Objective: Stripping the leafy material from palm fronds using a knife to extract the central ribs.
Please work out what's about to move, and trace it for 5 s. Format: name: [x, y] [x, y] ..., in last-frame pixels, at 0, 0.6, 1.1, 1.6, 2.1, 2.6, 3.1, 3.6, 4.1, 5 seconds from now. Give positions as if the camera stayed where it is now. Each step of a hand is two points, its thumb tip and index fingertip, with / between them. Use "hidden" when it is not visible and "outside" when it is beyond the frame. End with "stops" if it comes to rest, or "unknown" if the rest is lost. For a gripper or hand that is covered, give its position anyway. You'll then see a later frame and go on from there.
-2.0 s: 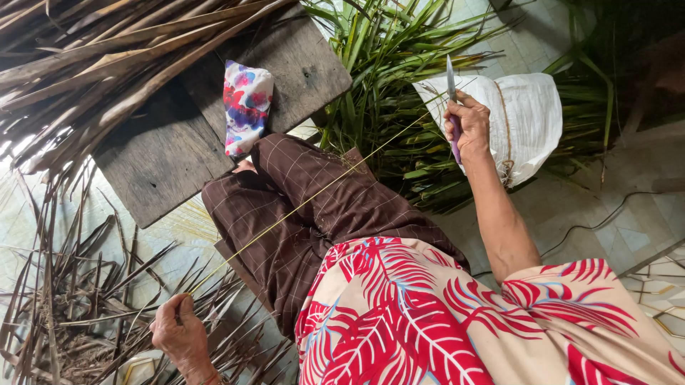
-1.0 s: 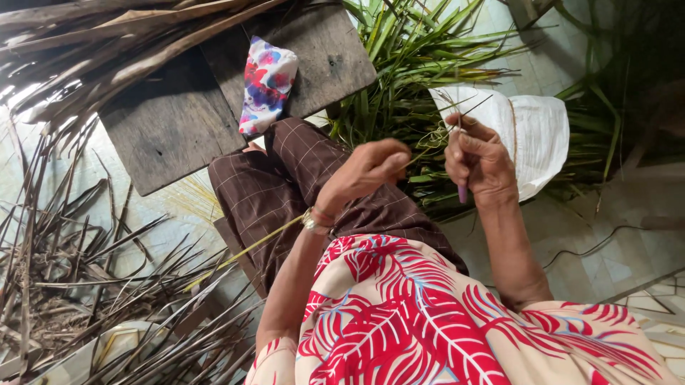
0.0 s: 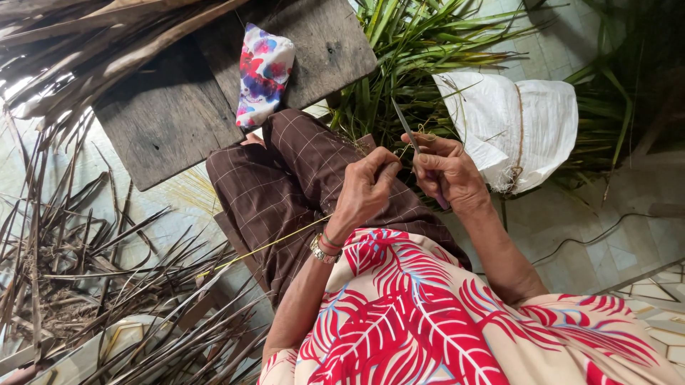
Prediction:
purple-handled knife: [418, 154] [417, 139] [423, 109] [390, 147] [395, 127] [420, 125] [424, 104] [387, 132] [450, 76] [383, 135]
thin yellow palm rib: [334, 212] [334, 221] [328, 216] [325, 200] [360, 152] [372, 136] [385, 125] [392, 114] [407, 111] [425, 79]
left hand: [395, 167]/[400, 167] [394, 171]/[399, 173] [374, 162]/[382, 164] [372, 157]/[370, 154] [354, 162]/[355, 160] [338, 173]/[339, 173] [333, 184]/[335, 179] [341, 182]/[343, 178] [326, 194]/[327, 192] [334, 185]/[337, 182]
right hand: [419, 157]/[411, 135] [419, 142]/[409, 124] [418, 109]/[413, 89] [391, 153]/[383, 134] [394, 130]/[381, 111] [409, 115]/[395, 91] [419, 107]/[411, 88] [386, 140]/[377, 125] [449, 77]/[444, 69] [380, 143]/[372, 129]

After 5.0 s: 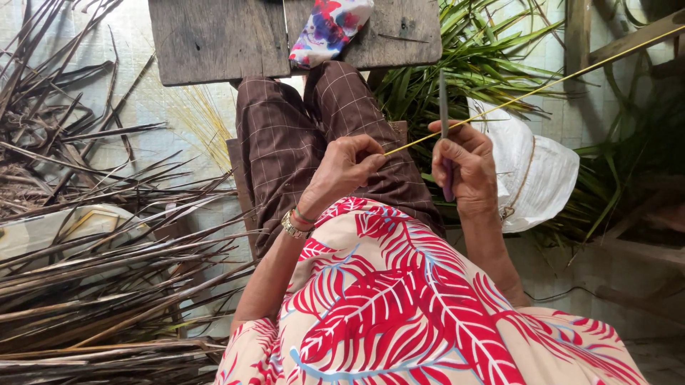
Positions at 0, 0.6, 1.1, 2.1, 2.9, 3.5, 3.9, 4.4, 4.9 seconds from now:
purple-handled knife: [445, 136] [431, 144] [439, 147] [517, 123] [406, 165] [455, 140] [489, 132] [517, 128] [508, 151]
thin yellow palm rib: [514, 101] [516, 91] [516, 96] [497, 122] [522, 103] [514, 104] [481, 130] [429, 143] [198, 28]
left hand: [379, 162]/[382, 161] [395, 165]/[398, 164] [394, 174]/[394, 174] [346, 190]/[346, 192] [391, 171]/[392, 172] [374, 179]/[376, 181] [343, 186]/[345, 188] [294, 186]/[300, 184] [259, 154]/[260, 145]
right hand: [441, 142]/[436, 126] [431, 153]/[424, 141] [438, 155]/[430, 143] [519, 119]/[510, 107] [406, 175]/[404, 158] [453, 145]/[447, 135] [489, 133]/[481, 122] [520, 123]/[512, 114] [511, 140]/[510, 139]

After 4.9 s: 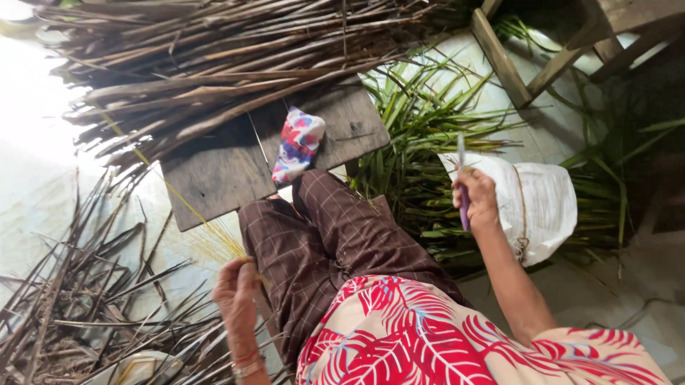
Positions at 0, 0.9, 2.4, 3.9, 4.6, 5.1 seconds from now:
purple-handled knife: [462, 182] [397, 203] [408, 186] [395, 222] [401, 208] [427, 197]
thin yellow palm rib: [177, 195] [294, 269] [337, 287] [330, 290] [332, 284] [335, 285]
left hand: [249, 268]/[249, 260] [400, 248]/[400, 238] [376, 235]/[381, 239] [377, 224]/[379, 226] stops
right hand: [460, 172]/[459, 171] [392, 194]/[393, 201] [406, 182]/[403, 182] [390, 219]/[388, 212] [398, 203]/[397, 203] [422, 189]/[419, 186]

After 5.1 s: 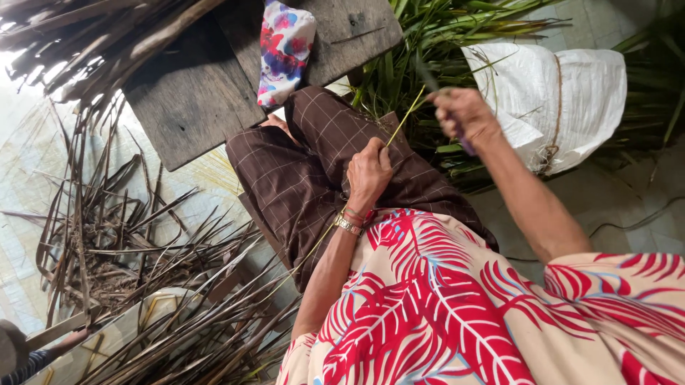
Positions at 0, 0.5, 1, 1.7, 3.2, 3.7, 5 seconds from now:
purple-handled knife: [444, 107] [413, 132] [451, 97] [417, 120] [425, 97] [399, 138] [402, 128]
right hand: [438, 98]/[435, 93] [403, 126]/[404, 127] [448, 87]/[442, 87] [410, 115]/[411, 114] [423, 90]/[415, 91] [393, 137]/[390, 128] [400, 129]/[397, 126]

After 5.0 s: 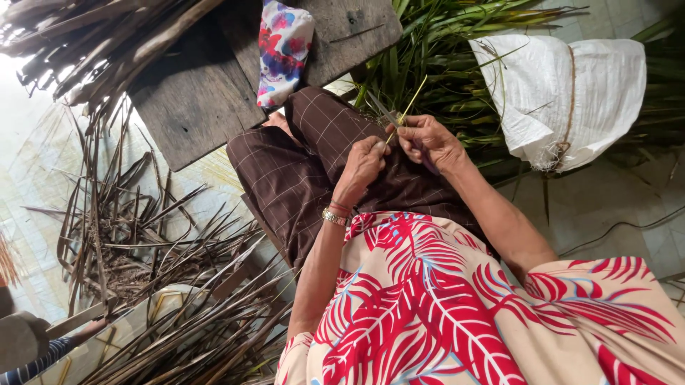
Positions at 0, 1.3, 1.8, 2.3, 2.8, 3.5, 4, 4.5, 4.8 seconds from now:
purple-handled knife: [400, 128] [417, 109] [417, 119] [418, 110] [472, 70] [418, 102] [375, 127] [373, 118] [374, 118]
thin yellow palm rib: [334, 219] [333, 213] [336, 215] [333, 212] [335, 216] [320, 208] [200, 191] [159, 237] [152, 246]
left hand: [381, 145]/[389, 153] [380, 147]/[386, 152] [377, 146]/[387, 153] [379, 148]/[386, 156] [372, 155]/[381, 161] [348, 184]/[347, 181] [200, 190]/[185, 186] [157, 235]/[147, 235] [153, 236]/[141, 238]
right hand: [398, 129]/[395, 126] [412, 106]/[407, 104] [411, 118]/[407, 112] [413, 106]/[407, 102] [472, 54]/[469, 55] [374, 164]/[375, 166] [371, 132]/[375, 129] [370, 123]/[375, 118] [370, 123]/[376, 117]

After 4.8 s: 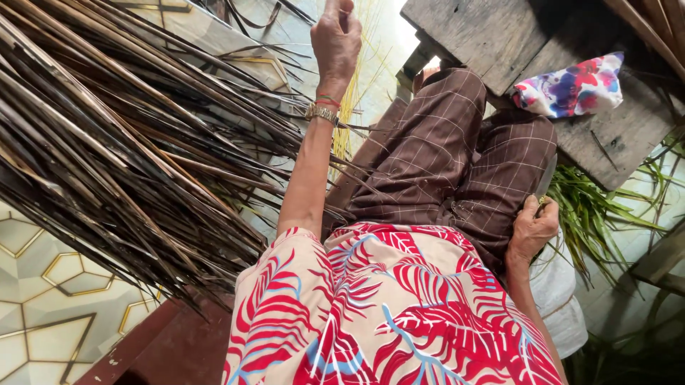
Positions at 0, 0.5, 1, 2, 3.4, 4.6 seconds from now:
purple-handled knife: [539, 199] [546, 201] [547, 202] [504, 249] [458, 279] outside
thin yellow palm rib: [342, 19] [351, 58] hidden hidden hidden hidden
green palm leaflet: hidden hidden hidden hidden [466, 272] outside
left hand: [353, 16]/[353, 5] [353, 65]/[354, 53] [361, 101]/[357, 102] [453, 127]/[431, 76] [450, 132]/[442, 85] [462, 126]/[441, 83]
right hand: [534, 198]/[538, 200] [540, 201]/[545, 202] [541, 200]/[548, 201] [507, 240]/[508, 240] [464, 270]/[462, 275] outside

